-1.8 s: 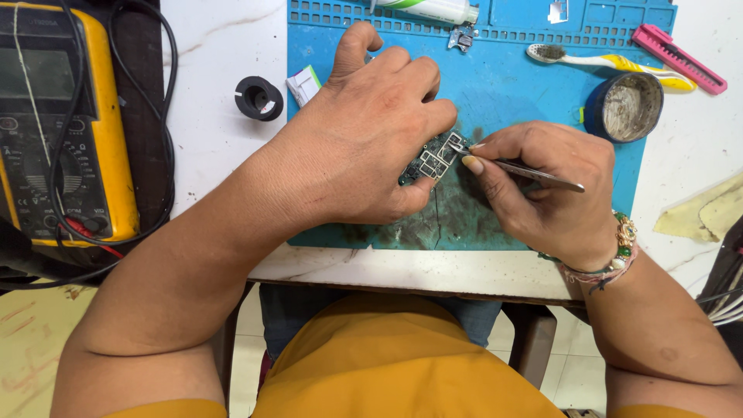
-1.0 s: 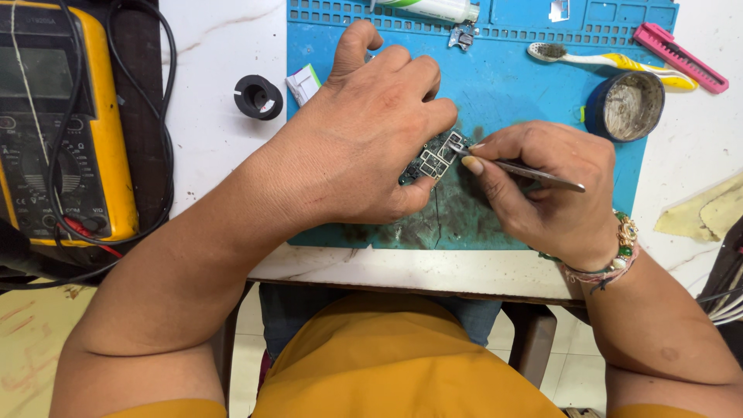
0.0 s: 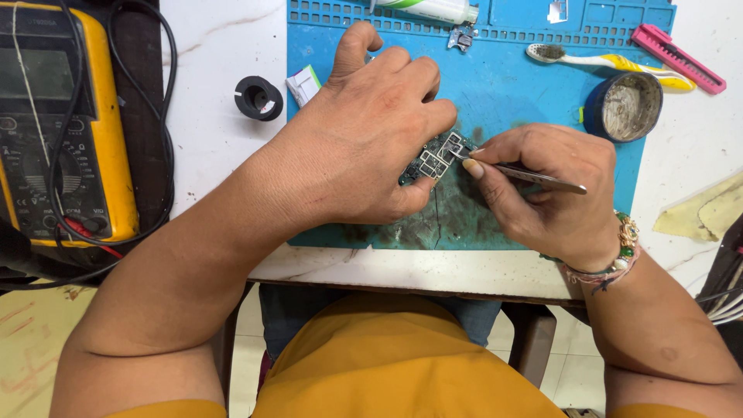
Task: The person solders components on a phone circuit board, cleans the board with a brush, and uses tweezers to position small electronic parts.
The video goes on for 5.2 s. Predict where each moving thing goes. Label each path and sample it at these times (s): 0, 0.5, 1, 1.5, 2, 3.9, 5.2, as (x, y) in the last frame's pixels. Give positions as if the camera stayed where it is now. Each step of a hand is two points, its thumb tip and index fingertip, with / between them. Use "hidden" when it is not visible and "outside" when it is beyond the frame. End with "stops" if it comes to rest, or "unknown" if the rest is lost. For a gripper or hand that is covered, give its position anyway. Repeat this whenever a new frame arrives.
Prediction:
metal tweezers: (521, 174) (523, 171) (522, 174) (522, 170) (521, 171) (561, 103) (561, 103)
green phone circuit board with long arm: (438, 159) (438, 159) (437, 159) (437, 160) (439, 159) (457, 171) (457, 171)
right hand: (473, 163)/(486, 162) (474, 159)/(488, 159) (473, 160)/(486, 159) (475, 158)/(486, 153) (473, 159)/(485, 157) (523, 110)/(546, 99) (601, 157)/(620, 101)

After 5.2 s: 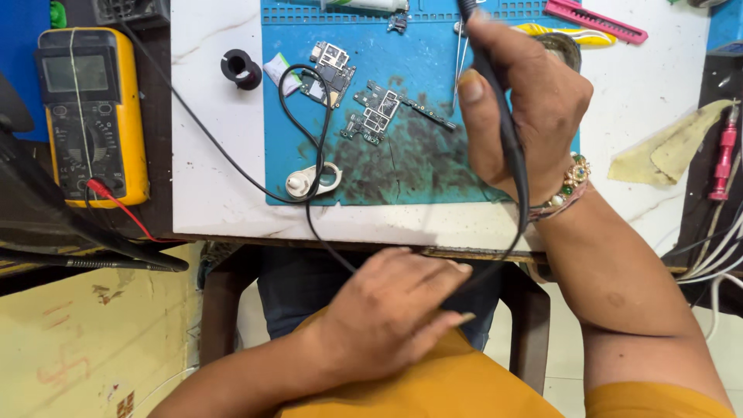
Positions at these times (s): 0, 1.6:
left hand: (453, 328)/(460, 270) (152, 284)/(156, 261)
right hand: (477, 75)/(483, 32) (705, 13)/(682, 18)

